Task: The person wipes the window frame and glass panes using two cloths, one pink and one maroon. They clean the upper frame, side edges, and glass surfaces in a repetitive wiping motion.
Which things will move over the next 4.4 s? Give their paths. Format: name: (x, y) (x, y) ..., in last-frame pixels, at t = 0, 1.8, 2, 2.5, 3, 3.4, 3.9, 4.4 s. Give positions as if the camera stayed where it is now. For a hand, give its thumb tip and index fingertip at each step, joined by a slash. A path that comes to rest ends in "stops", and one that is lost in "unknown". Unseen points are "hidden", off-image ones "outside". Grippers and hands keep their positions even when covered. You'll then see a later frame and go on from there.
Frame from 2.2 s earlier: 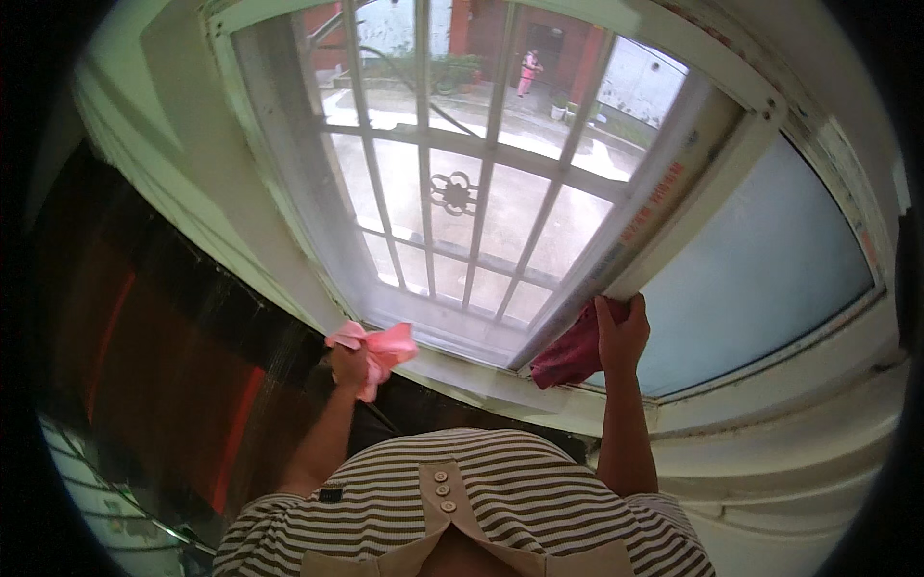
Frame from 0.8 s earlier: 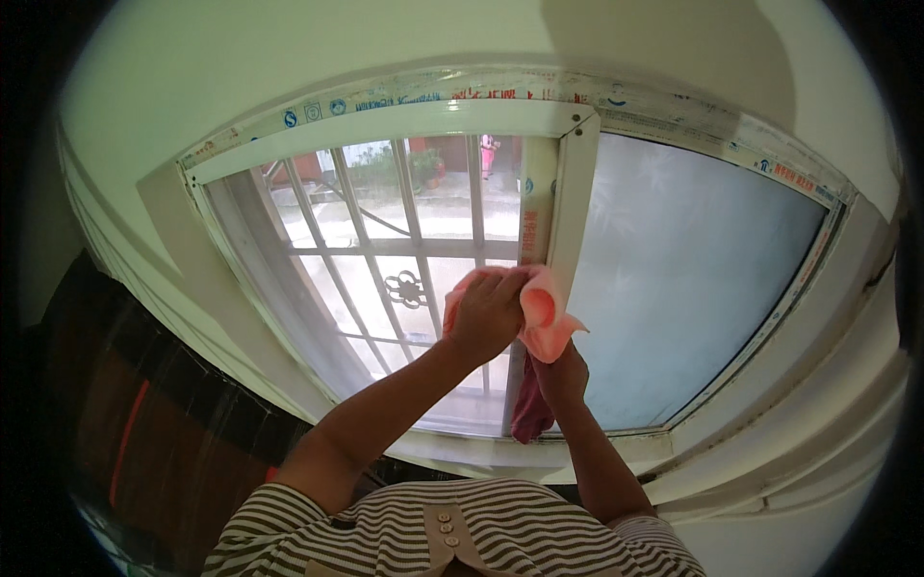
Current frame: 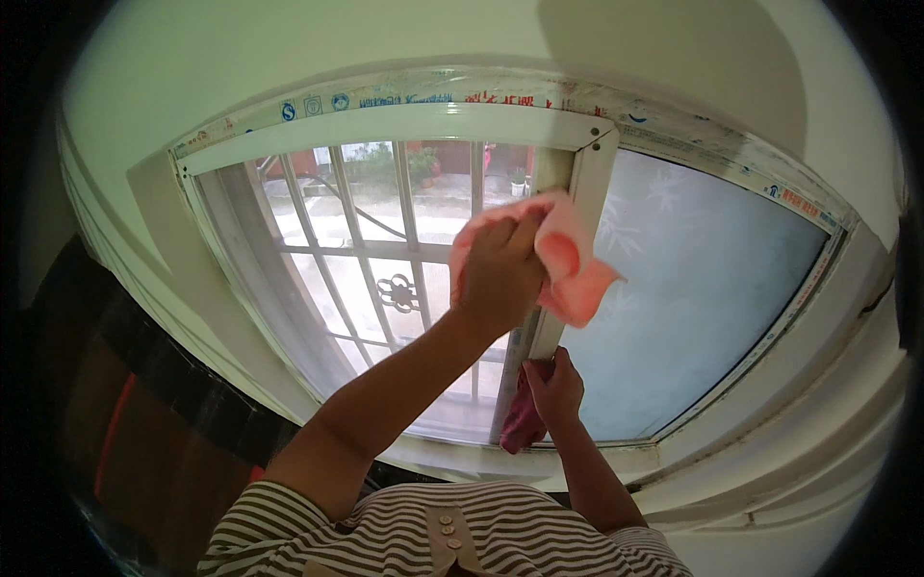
pink cloth: (552, 260) (405, 443) (435, 467) (446, 467) (431, 453) (421, 447) (417, 431) (445, 427)
maroon cloth: (523, 413) (510, 465) (495, 471) (490, 470) (485, 468) (481, 467) (477, 467) (482, 473)
left hand: (537, 259)/(543, 228) (431, 424)/(429, 410) (452, 439)/(459, 430) (449, 454)/(464, 441) (426, 427)/(441, 418) (409, 422)/(423, 416) (407, 414)/(413, 405) (433, 414)/(431, 401)
right hand: (527, 364)/(547, 353) (509, 434)/(514, 432) (480, 441)/(486, 436) (454, 443)/(460, 433) (474, 447)/(479, 437) (474, 446)/(476, 440) (474, 446)/(479, 440) (466, 455)/(469, 438)

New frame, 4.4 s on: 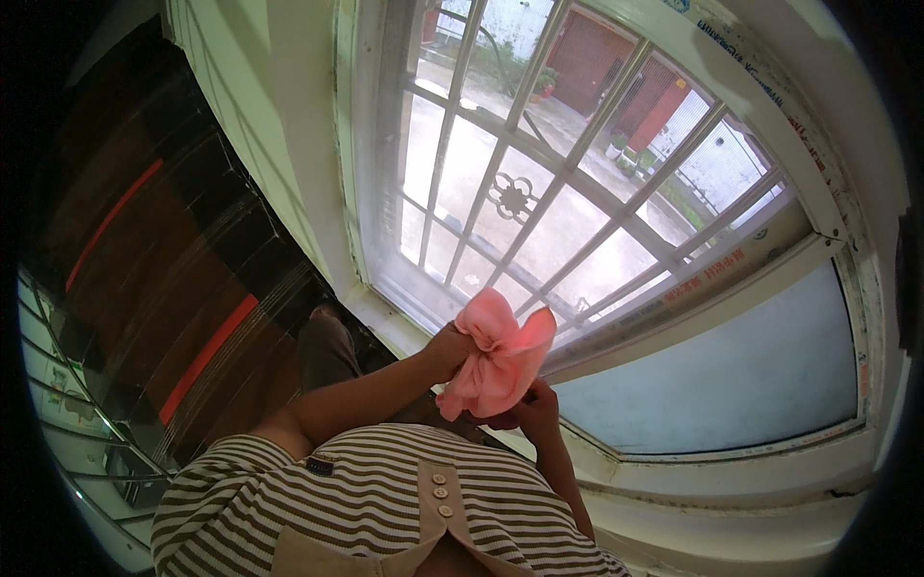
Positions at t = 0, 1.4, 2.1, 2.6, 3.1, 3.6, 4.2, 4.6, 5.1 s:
pink cloth: (495, 358) (482, 380) (500, 388) (502, 394) (508, 391) (543, 395) (762, 350) (766, 300) (766, 290)
maroon cloth: (502, 420) hidden hidden hidden hidden hidden (406, 301) (363, 300) (377, 305)
left hand: (492, 340)/(493, 324) (484, 417)/(492, 402) (512, 395)/(524, 383) (513, 392)/(523, 372) (523, 385)/(529, 379) (506, 369)/(505, 379) (410, 301)/(407, 302) (370, 302)/(364, 300) (379, 301)/(375, 299)
right hand: (499, 395)/(507, 378) (507, 384)/(509, 375) (504, 381)/(516, 377) (498, 397)/(501, 377) (505, 420)/(516, 385) (560, 392)/(575, 380) (790, 362)/(813, 371) (782, 257)/(829, 256) (763, 250)/(828, 259)

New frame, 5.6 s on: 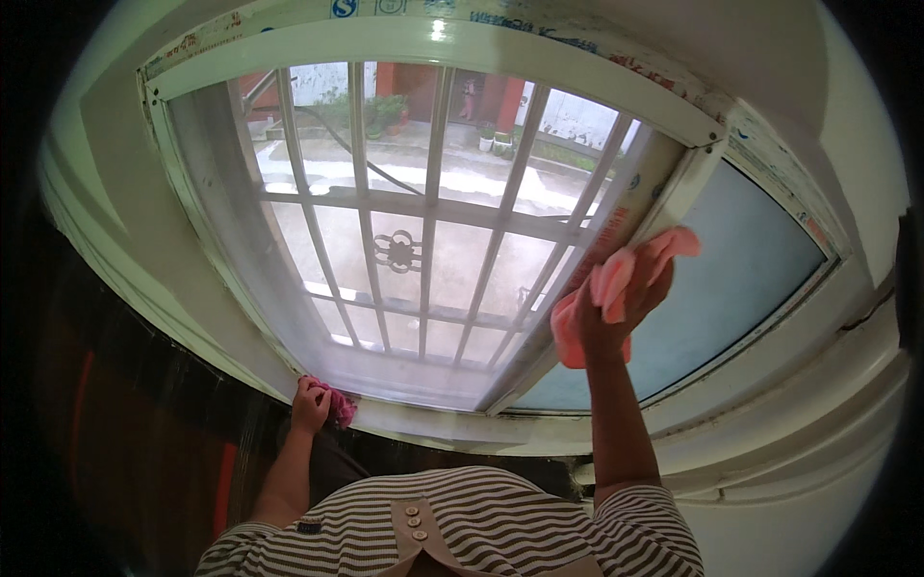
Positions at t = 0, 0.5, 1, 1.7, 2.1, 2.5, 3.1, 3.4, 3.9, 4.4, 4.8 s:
pink cloth: (614, 288) (637, 255) (653, 222) (637, 254) (641, 245) (595, 306) (692, 238) (661, 250) (713, 250) (762, 279) (762, 286)
maroon cloth: (335, 404) (340, 413) (332, 427) (343, 408) (338, 408) (348, 405) stops
left hand: (329, 393)/(324, 395) (332, 403)/(327, 405) (328, 414)/(324, 414) (339, 398)/(335, 399) (333, 395)/(329, 396) (336, 395)/(332, 397) (330, 404)/(326, 405) (332, 402)/(327, 403) (339, 395)/(335, 398) (328, 392)/(324, 394) (327, 395)/(323, 397)
right hand: (598, 268)/(649, 244) (629, 225)/(677, 190) (650, 179)/(696, 153) (638, 216)/(681, 194) (643, 203)/(675, 184) (594, 279)/(619, 263) (704, 205)/(730, 192) (662, 221)/(671, 222) (720, 215)/(731, 212) (787, 251)/(791, 250) (788, 247)/(801, 245)

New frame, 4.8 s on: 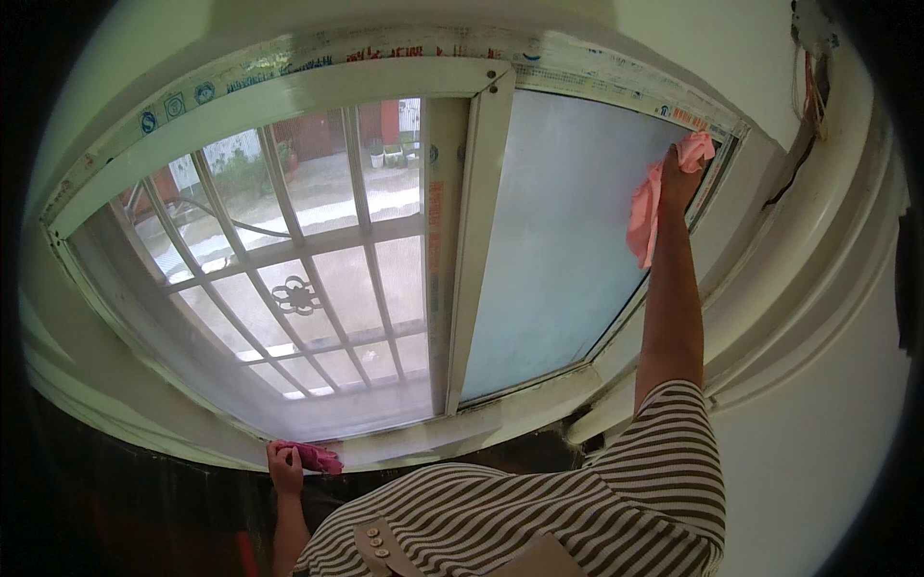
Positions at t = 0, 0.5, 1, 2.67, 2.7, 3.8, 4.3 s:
pink cloth: (658, 195) (531, 205) (516, 240) (588, 212) (583, 221) (514, 317) (521, 254)
right hand: (672, 148)/(687, 140) (502, 197)/(512, 166) (503, 215)/(499, 199) (593, 170)/(592, 153) (587, 185)/(587, 170) (482, 312)/(479, 291) (520, 222)/(525, 206)

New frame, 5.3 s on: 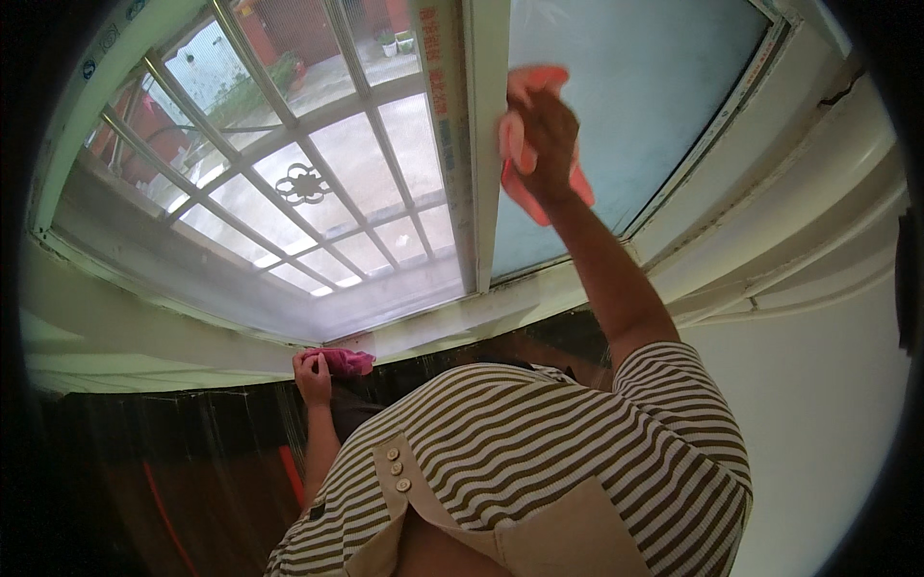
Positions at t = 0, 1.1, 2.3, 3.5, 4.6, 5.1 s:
pink cloth: (531, 141) (557, 230) (514, 178) (442, 124) (284, 285) (196, 223)
maroon cloth: (345, 362) (347, 361) (338, 359) (335, 366) (306, 377) (308, 379)
left hand: (320, 355)/(318, 358) (323, 355)/(321, 360) (325, 348)/(323, 351) (329, 357)/(328, 361) (309, 372)/(311, 374) (307, 373)/(309, 376)
right hand: (511, 125)/(510, 98) (565, 192)/(562, 183) (511, 151)/(526, 114) (404, 85)/(394, 51) (267, 294)/(257, 291) (161, 212)/(140, 217)

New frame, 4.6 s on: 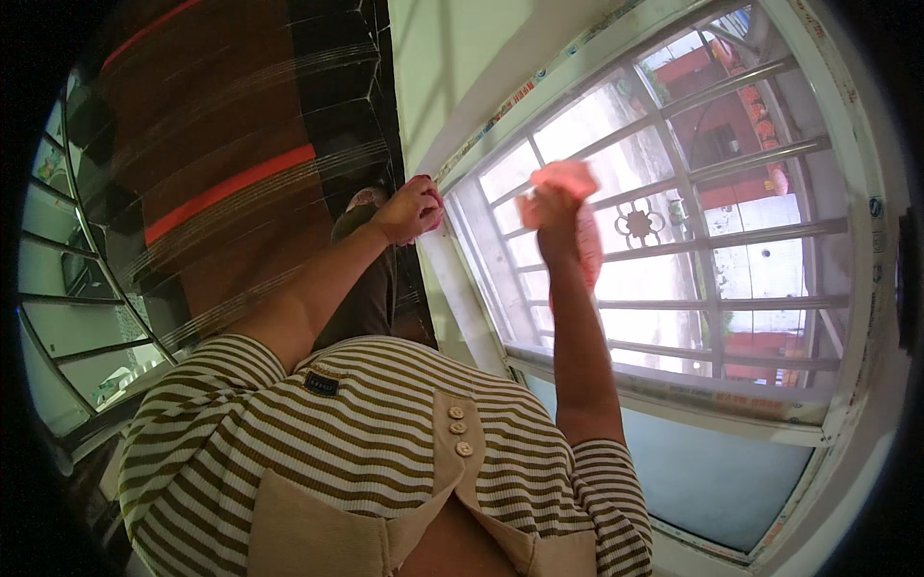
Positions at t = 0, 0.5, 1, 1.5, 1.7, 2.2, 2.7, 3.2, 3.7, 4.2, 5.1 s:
pink cloth: (566, 216) (678, 167) (533, 219) (607, 105) (543, 134) (589, 202) (557, 278) (761, 311) (597, 310) (729, 336) (674, 289)
maroon cloth: (432, 208) (430, 210) (423, 205) (424, 195) (422, 197) (428, 208) (446, 225) stops
left hand: (439, 213)/(434, 213) (439, 211)/(433, 211) (431, 211)/(427, 211) (433, 202)/(425, 202) (432, 203)/(425, 204) (438, 207)/(433, 207) (453, 222)/(447, 227) (452, 217)/(449, 216) stops
right hand: (556, 194)/(557, 179) (697, 125)/(704, 99) (518, 193)/(512, 178) (594, 78)/(589, 55) (535, 125)/(527, 108) (600, 183)/(597, 166) (554, 254)/(554, 239) (788, 305)/(808, 298) (611, 295)/(614, 280) (739, 329)/(769, 318) (677, 278)/(695, 263)

